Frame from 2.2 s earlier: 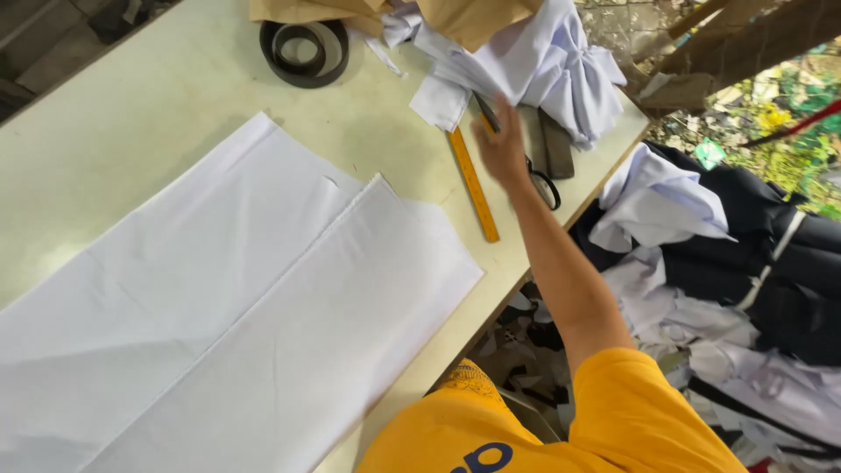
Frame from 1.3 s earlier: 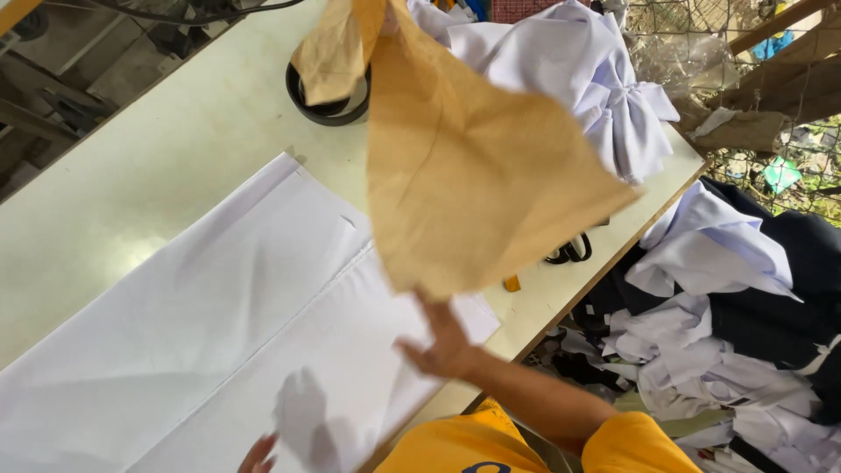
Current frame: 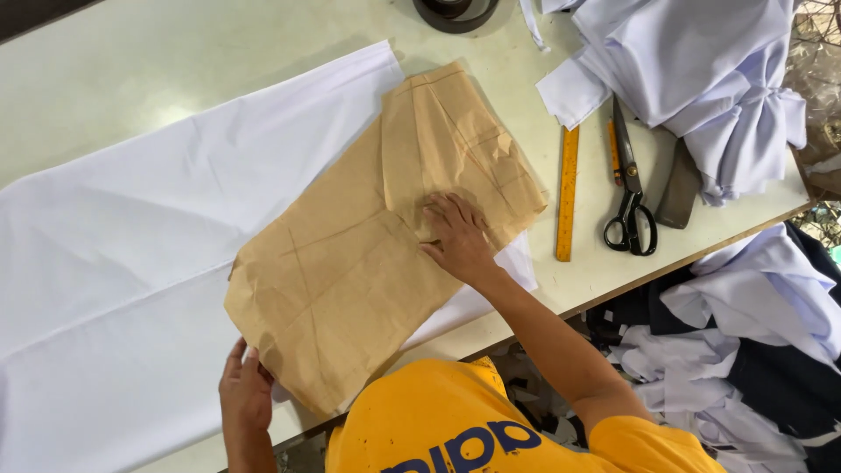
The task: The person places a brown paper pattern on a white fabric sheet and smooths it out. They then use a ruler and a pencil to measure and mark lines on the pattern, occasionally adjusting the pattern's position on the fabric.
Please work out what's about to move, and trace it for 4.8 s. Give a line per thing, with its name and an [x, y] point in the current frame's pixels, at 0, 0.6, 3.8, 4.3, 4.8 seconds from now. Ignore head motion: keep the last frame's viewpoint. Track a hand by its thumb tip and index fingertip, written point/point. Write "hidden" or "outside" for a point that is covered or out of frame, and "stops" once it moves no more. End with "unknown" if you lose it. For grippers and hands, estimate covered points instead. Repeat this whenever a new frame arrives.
brown paper pattern: [374, 243] [349, 229] [253, 313] [240, 260] [191, 193]
left hand: [249, 349]/[246, 335] [397, 344]/[346, 281] unknown
right hand: [424, 245]/[426, 216] [342, 301]/[324, 304] [500, 285]/[504, 283] [495, 152]/[492, 159] [487, 126]/[483, 130]

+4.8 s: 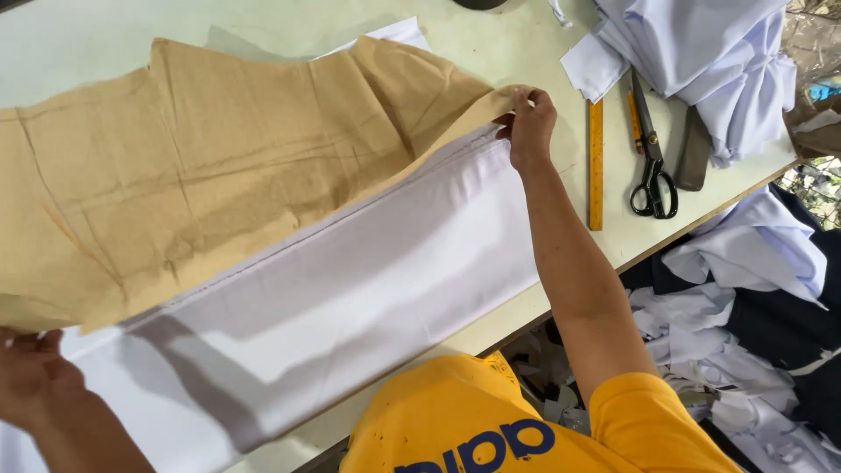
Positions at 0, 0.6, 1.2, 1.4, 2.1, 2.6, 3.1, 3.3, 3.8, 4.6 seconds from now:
brown paper pattern: [236, 171] [259, 167] [259, 167] [259, 167] [259, 167] [259, 167] [259, 167] [259, 167] [244, 173] [349, 115]
large white fabric sheet: [263, 315] [288, 333] [284, 339] [287, 336] [291, 316] [284, 307] [271, 305] [271, 305] [271, 305] [238, 284]
left hand: [19, 325]/[24, 318] [94, 345]/[82, 321] [90, 361]/[81, 345] [76, 360]/[72, 346] [121, 379]/[129, 366] [102, 348]/[104, 344] [67, 290]/[43, 302] [52, 271]/[8, 285] [113, 243]/[115, 234] [176, 305]/[153, 283]
right hand: [520, 88]/[514, 93] [493, 146]/[504, 132] [516, 148]/[515, 143] [518, 141]/[515, 134] [521, 155]/[526, 150] [515, 133]/[516, 129] [480, 166]/[497, 136] [463, 174]/[470, 155] [458, 121]/[454, 132] [542, 143]/[549, 124]

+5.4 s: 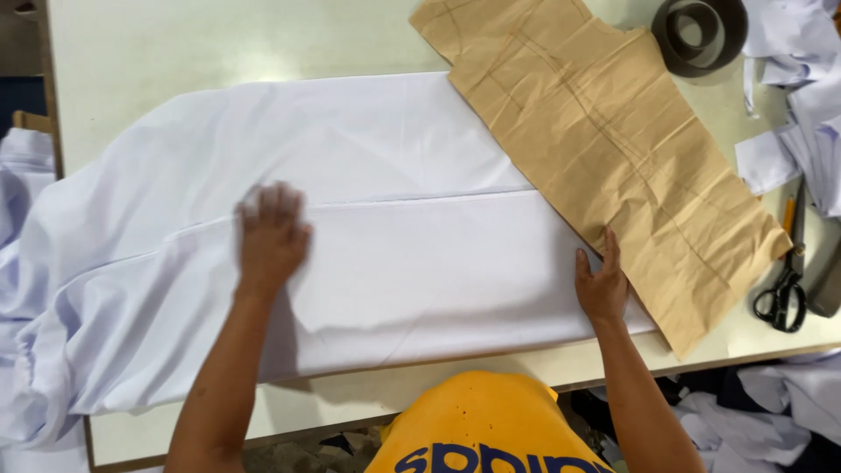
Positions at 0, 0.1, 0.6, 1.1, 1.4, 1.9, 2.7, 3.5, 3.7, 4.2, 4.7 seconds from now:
brown paper pattern: [611, 151] [611, 151] [611, 151] [611, 151] [635, 84] [525, 240] [469, 283] [493, 292] [499, 293] [536, 288] [564, 268]
large white fabric sheet: [355, 230] [356, 228] [372, 222] [372, 221] [359, 222] [359, 222] [359, 222] [423, 145] [429, 146] [438, 145] [438, 145]
left hand: [307, 225]/[300, 195] [296, 207]/[279, 177] [362, 181]/[359, 147] [334, 241]/[328, 207] [265, 260]/[239, 232] [375, 238]/[392, 228] [262, 328]/[268, 352] unknown
right hand: [579, 253]/[608, 229] [581, 251]/[611, 226] [542, 201]/[581, 174] [544, 204]/[583, 178] [565, 203]/[610, 173] [598, 376]/[621, 343] [619, 338]/[622, 320] [654, 312]/[672, 302] [654, 314]/[671, 304] [668, 306]/[685, 298] [630, 187]/[642, 170]

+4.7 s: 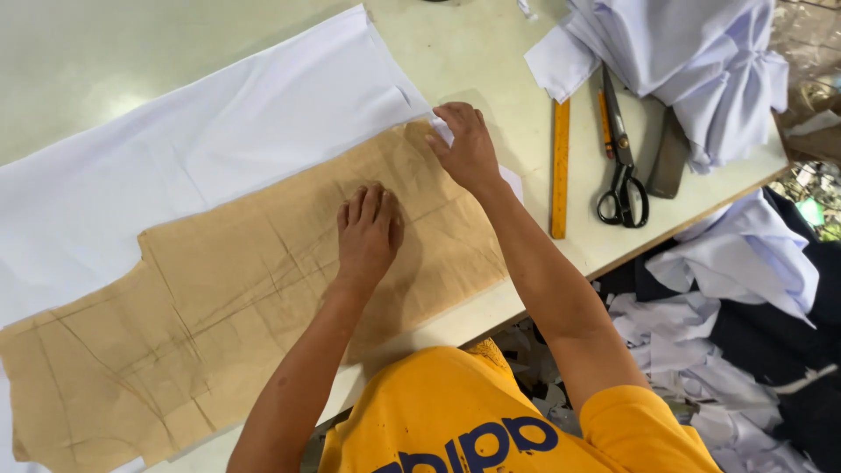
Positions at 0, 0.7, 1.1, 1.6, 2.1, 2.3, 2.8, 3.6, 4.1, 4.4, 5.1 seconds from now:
brown paper pattern: [256, 296] [248, 282] [287, 269] [304, 265] [298, 271] [284, 268] [292, 270] [310, 266] [322, 263] [327, 263] [329, 260]
large white fabric sheet: [197, 184] [197, 184] [197, 184] [197, 184] [197, 184] [197, 184] [197, 184] [255, 151] [263, 145] stops
right hand: [432, 138]/[436, 117] [404, 205]/[405, 187] [486, 212]/[485, 178] [514, 222]/[518, 192] [518, 235]/[525, 215] [489, 228]/[494, 206] [538, 243]/[542, 228] [526, 256]/[533, 246] [517, 258]/[516, 259] [491, 268]/[492, 270] [502, 257]/[506, 253]

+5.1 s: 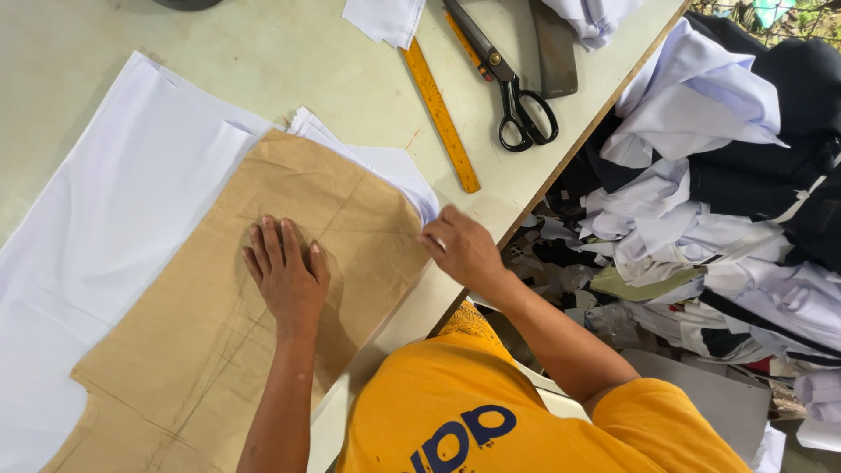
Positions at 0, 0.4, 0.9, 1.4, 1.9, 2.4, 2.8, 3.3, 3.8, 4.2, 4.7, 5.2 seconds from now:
brown paper pattern: [236, 335] [239, 333] [237, 333] [234, 334] [241, 332] [229, 342] [225, 347] [224, 343] [214, 358] [212, 366] [219, 338] [231, 340]
large white fabric sheet: [145, 230] [144, 231] [139, 235] [139, 236] [132, 234] [139, 232] [132, 235] [105, 252] [88, 262] [79, 268] [138, 261] [138, 261]
left hand: [313, 246]/[285, 222] [312, 247]/[284, 222] [313, 247]/[285, 222] [313, 246]/[285, 222] [314, 246]/[286, 222] [318, 254]/[291, 227] [314, 246]/[285, 221] [313, 244]/[285, 221] [320, 256]/[302, 231] [322, 253]/[288, 227] [315, 244]/[285, 220] [306, 244]/[284, 219]
right hand: [421, 240]/[423, 234] [403, 209]/[407, 194] [403, 205]/[404, 204] [386, 225]/[388, 214] [395, 202]/[394, 188] [361, 269]/[365, 270] [368, 237]/[369, 222] [319, 189]/[315, 177] [313, 255]/[300, 244] [314, 274]/[306, 246] [337, 252]/[322, 230] [351, 266]/[339, 224]

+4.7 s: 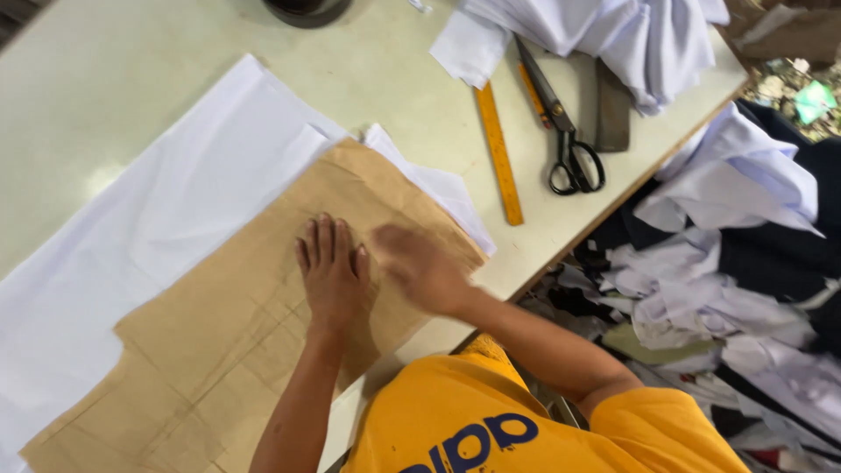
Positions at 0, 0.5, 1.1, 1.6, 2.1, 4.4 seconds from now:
brown paper pattern: [250, 322] [260, 326] [260, 326] [256, 341] [256, 335] [244, 355]
small dark metal ring: [302, 4] hidden hidden hidden hidden outside
left hand: [362, 248]/[341, 221] [354, 247]/[340, 221] [332, 362]/[310, 337] outside outside [212, 457]/[178, 447]
right hand: [388, 259]/[379, 237] [392, 275]/[390, 233] [394, 276]/[385, 233] [382, 289]/[382, 236] [388, 285]/[376, 240] [324, 2]/outside

